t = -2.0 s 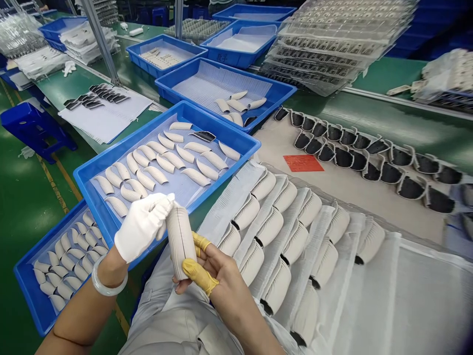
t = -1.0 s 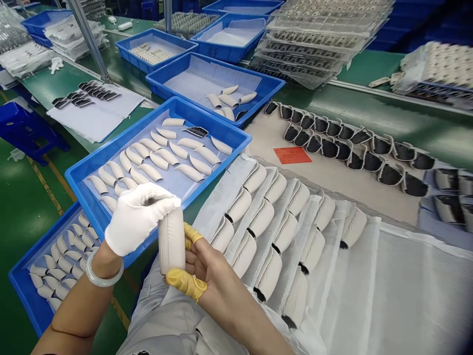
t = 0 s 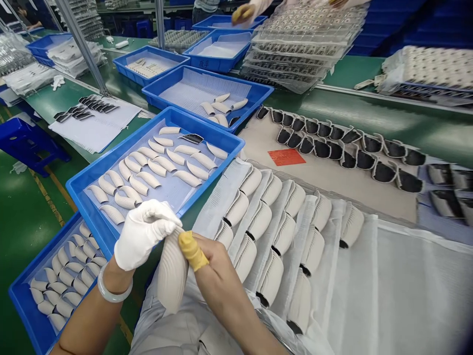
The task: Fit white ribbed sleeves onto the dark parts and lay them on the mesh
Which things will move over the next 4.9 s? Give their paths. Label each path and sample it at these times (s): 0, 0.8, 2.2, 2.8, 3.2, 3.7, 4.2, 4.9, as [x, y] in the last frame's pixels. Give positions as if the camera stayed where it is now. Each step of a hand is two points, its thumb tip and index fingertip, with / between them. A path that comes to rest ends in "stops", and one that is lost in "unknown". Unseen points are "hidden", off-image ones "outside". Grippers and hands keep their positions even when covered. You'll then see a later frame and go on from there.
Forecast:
white ribbed shell assembly: [172, 271] [157, 247] [174, 235] [176, 238] [180, 238] [187, 237] [178, 237] [185, 242]
left hand: [174, 221]/[172, 224] [167, 201]/[174, 219] [164, 190]/[172, 198] [170, 202]/[174, 203] [162, 200]/[178, 198] [192, 249]/[187, 195] [170, 198]/[174, 204] [187, 213]/[176, 201]
right hand: [176, 231]/[196, 267] [157, 260]/[169, 271] [181, 246]/[164, 236] [186, 245]/[166, 242] [196, 240]/[170, 254] [199, 236]/[181, 253] [189, 238]/[167, 252] [183, 251]/[173, 245]

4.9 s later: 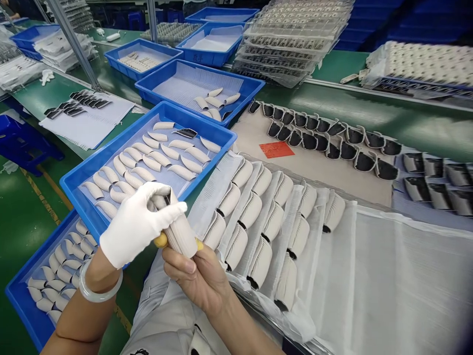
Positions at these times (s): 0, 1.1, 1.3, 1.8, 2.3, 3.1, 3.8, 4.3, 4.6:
white ribbed shell assembly: [178, 229] [179, 215] [181, 216] [206, 228] [247, 231] [322, 256] [330, 251] stops
white ribbed half shell: [182, 172] [182, 172] [182, 172] [182, 172] [182, 172] [182, 172] [182, 172] [184, 176] [154, 180]
white ribbed half shell: [191, 165] [191, 165] [191, 165] [191, 165] [191, 165] [191, 165] [191, 165] [197, 153] [185, 160]
left hand: [181, 202]/[170, 192] [172, 201]/[172, 190] [175, 198]/[176, 188] [208, 189]/[197, 198] [253, 198]/[237, 205] [347, 236]/[333, 234] [205, 163]/[203, 165] [184, 171]/[181, 172] [151, 172]/[151, 174]
right hand: [177, 237]/[167, 232] [195, 219]/[177, 222] [193, 223]/[180, 220] [242, 235]/[225, 228] [310, 251]/[297, 260] [376, 297]/[353, 275] [345, 268]/[332, 266] [189, 164]/[192, 159] [185, 166]/[187, 159]

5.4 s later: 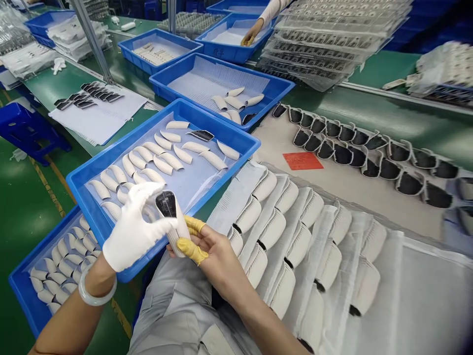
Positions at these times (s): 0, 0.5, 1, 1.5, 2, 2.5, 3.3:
white ribbed half shell: [169, 225] [173, 240] [180, 244] [173, 254] [170, 255] [172, 257] [171, 264]
white ribbed half shell: [180, 225] [185, 236] [187, 243] [183, 252] [181, 252] [181, 254] [180, 265]
left hand: [174, 218]/[166, 191] [160, 203]/[162, 187] [164, 203]/[165, 204] [183, 221]/[177, 217] [175, 209]/[171, 217] [180, 214]/[178, 217] [180, 227]/[172, 232]
right hand: [176, 241]/[170, 218] [184, 258]/[174, 230] [192, 244]/[165, 250] [174, 262]/[170, 239] [172, 265]/[170, 245] [169, 249]/[176, 252] [166, 287]/[175, 238]

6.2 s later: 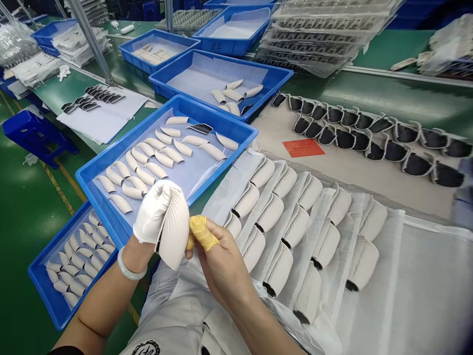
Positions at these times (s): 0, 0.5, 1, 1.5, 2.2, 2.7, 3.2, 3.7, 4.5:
white ribbed half shell: [168, 227] [170, 219] [176, 219] [178, 226] [185, 224] [183, 228] [179, 229] [183, 217] [221, 232]
white ribbed half shell: [176, 227] [182, 216] [182, 216] [184, 223] [191, 222] [189, 225] [186, 226] [189, 215] [232, 231]
right hand: [189, 214]/[190, 247] [191, 216]/[180, 211] [186, 225]/[170, 218] [191, 225]/[172, 235] [203, 218]/[179, 231] [193, 221]/[172, 228] [187, 225]/[167, 225] [196, 226]/[182, 221] [272, 250]/[251, 258]

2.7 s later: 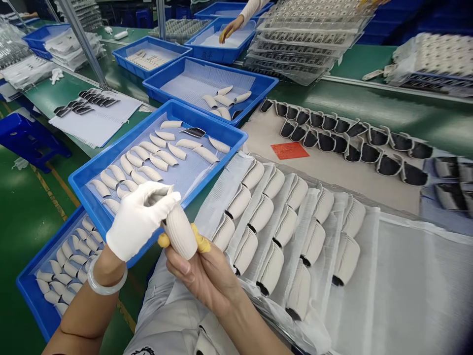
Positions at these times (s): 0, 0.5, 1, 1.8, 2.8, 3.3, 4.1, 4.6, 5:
white ribbed half shell: [178, 231] [174, 232] [178, 220] [214, 233] [342, 328] [342, 311] stops
white ribbed half shell: [184, 228] [181, 229] [183, 218] [224, 232] [354, 336] [347, 312] stops
white ribbed half shell: [112, 205] [112, 205] [112, 205] [112, 205] [112, 205] [112, 205] [115, 207] [110, 204] [102, 202]
white ribbed half shell: [128, 195] [128, 195] [128, 195] [128, 195] [128, 195] [128, 195] [128, 195] [134, 192] [133, 203]
left hand: [176, 194]/[172, 191] [175, 189]/[166, 198] [168, 193]/[171, 188] [216, 196]/[200, 206] [355, 299]/[338, 292] [292, 245]/[285, 240] [117, 203]/[115, 197] [115, 203]/[118, 204] [106, 198]/[106, 203]
right hand: [188, 224]/[167, 230] [182, 227]/[162, 228] [191, 228]/[178, 223] [263, 250]/[244, 258] outside/[378, 350] [359, 352]/[345, 324] [144, 204]/[144, 201] [145, 196]/[143, 195] [149, 211]/[144, 210]

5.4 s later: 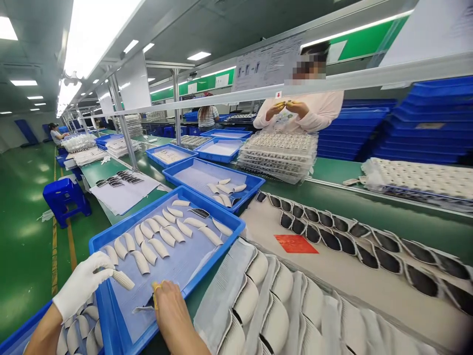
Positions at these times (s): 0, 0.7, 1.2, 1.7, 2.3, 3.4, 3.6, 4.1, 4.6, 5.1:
white ribbed half shell: [123, 279] [144, 285] [180, 314] [180, 315] [177, 306] [160, 324] [162, 323] [164, 316] [164, 326] [158, 317]
white ribbed half shell: [152, 298] [171, 282] [191, 317] [209, 312] [185, 306] [170, 317] [170, 320] [172, 312] [172, 323] [165, 316]
left hand: [113, 267]/[110, 274] [139, 277]/[149, 285] [169, 289]/[165, 299] [170, 301]/[167, 308] [173, 285]/[176, 293] [166, 275]/[161, 282] [169, 285]/[164, 291] [167, 270]/[164, 286] [174, 280]/[170, 285] [169, 274]/[166, 275]
right hand: [161, 295]/[154, 298] [186, 300]/[180, 278] [192, 301]/[179, 325] [219, 325]/[204, 329] [177, 325]/[179, 295] [182, 307]/[155, 314] [162, 329]/[166, 302] [162, 325]/[166, 309] [173, 307]/[163, 319] outside/[156, 307]

